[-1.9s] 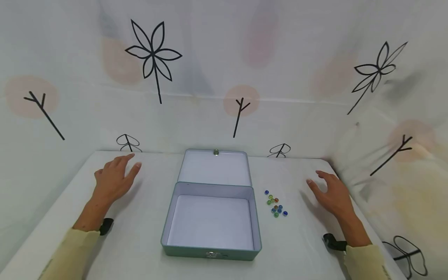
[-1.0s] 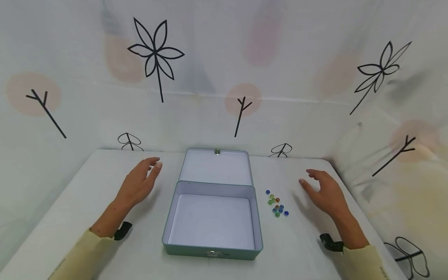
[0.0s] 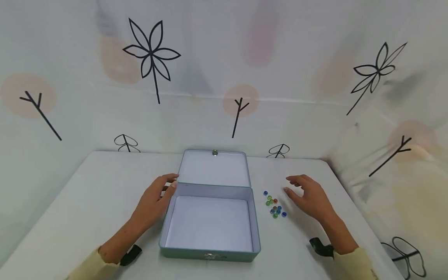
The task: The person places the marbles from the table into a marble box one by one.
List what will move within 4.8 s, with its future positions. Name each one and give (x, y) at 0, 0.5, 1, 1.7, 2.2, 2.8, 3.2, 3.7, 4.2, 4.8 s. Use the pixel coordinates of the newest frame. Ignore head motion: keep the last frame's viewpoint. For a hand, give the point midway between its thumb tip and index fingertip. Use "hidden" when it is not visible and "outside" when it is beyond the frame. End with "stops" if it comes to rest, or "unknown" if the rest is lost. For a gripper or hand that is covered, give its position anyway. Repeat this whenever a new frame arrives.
red-orange marble: (275, 201) (275, 201) (275, 201) (274, 200) (275, 199) (275, 196) (267, 201) (257, 210) (241, 237) (241, 237)
left hand: (182, 180) (181, 188) (181, 192) (183, 193) stops
right hand: (293, 185) (284, 194) (282, 199) (281, 202) (282, 202) (282, 198) (275, 202) (264, 211) (265, 209) (275, 200)

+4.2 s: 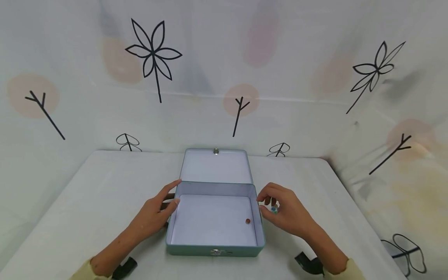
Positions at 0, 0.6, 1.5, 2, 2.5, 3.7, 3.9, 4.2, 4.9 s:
pale yellow-green marble: hidden hidden (270, 195) (270, 196) (270, 196) (266, 196) (262, 198) (260, 202) (256, 204)
right hand: (266, 207) (276, 198) (279, 200) (279, 201) (279, 201) (274, 199) (271, 201) (267, 204) (264, 207)

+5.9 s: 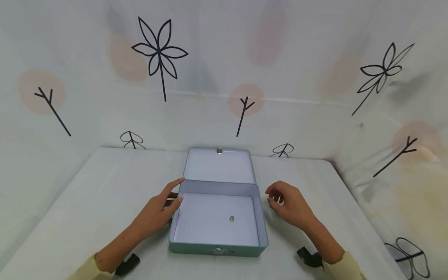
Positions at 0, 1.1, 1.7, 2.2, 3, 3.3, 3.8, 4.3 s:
green marble: hidden (271, 200) (269, 199) (270, 197) (262, 204) (257, 208) (254, 211) (244, 234)
right hand: (275, 198) (279, 203) (276, 205) (277, 200) (268, 207) (264, 211) (261, 214) (263, 209)

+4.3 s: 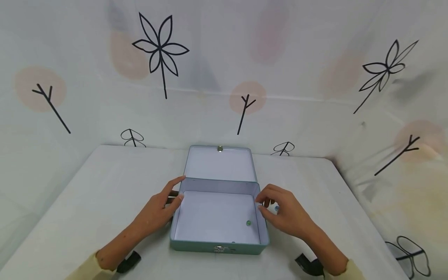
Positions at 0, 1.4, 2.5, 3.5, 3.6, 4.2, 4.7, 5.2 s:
lime-green marble: hidden hidden (273, 192) (274, 196) (274, 196) (274, 196) (267, 198) (262, 202)
right hand: (264, 207) (280, 193) (281, 194) (282, 198) (282, 198) (282, 198) (274, 200) (270, 202)

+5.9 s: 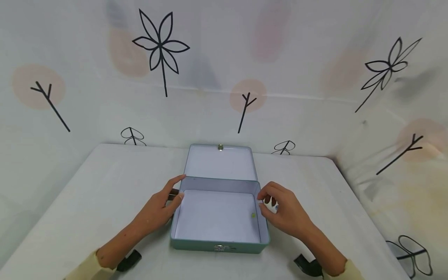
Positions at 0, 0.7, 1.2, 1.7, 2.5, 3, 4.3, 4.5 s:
right hand: (267, 204) (275, 198) (281, 193) (277, 184) (268, 173) (265, 179) (266, 184) (268, 186)

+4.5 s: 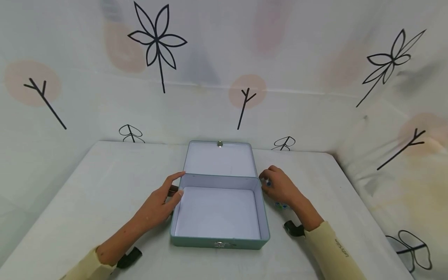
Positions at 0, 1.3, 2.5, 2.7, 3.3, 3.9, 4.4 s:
dark blue marble: (268, 183) (262, 183) (243, 224) (243, 224) hidden hidden hidden
right hand: (268, 182) (268, 184) (264, 196) (266, 197) (277, 203) (283, 202) (282, 207)

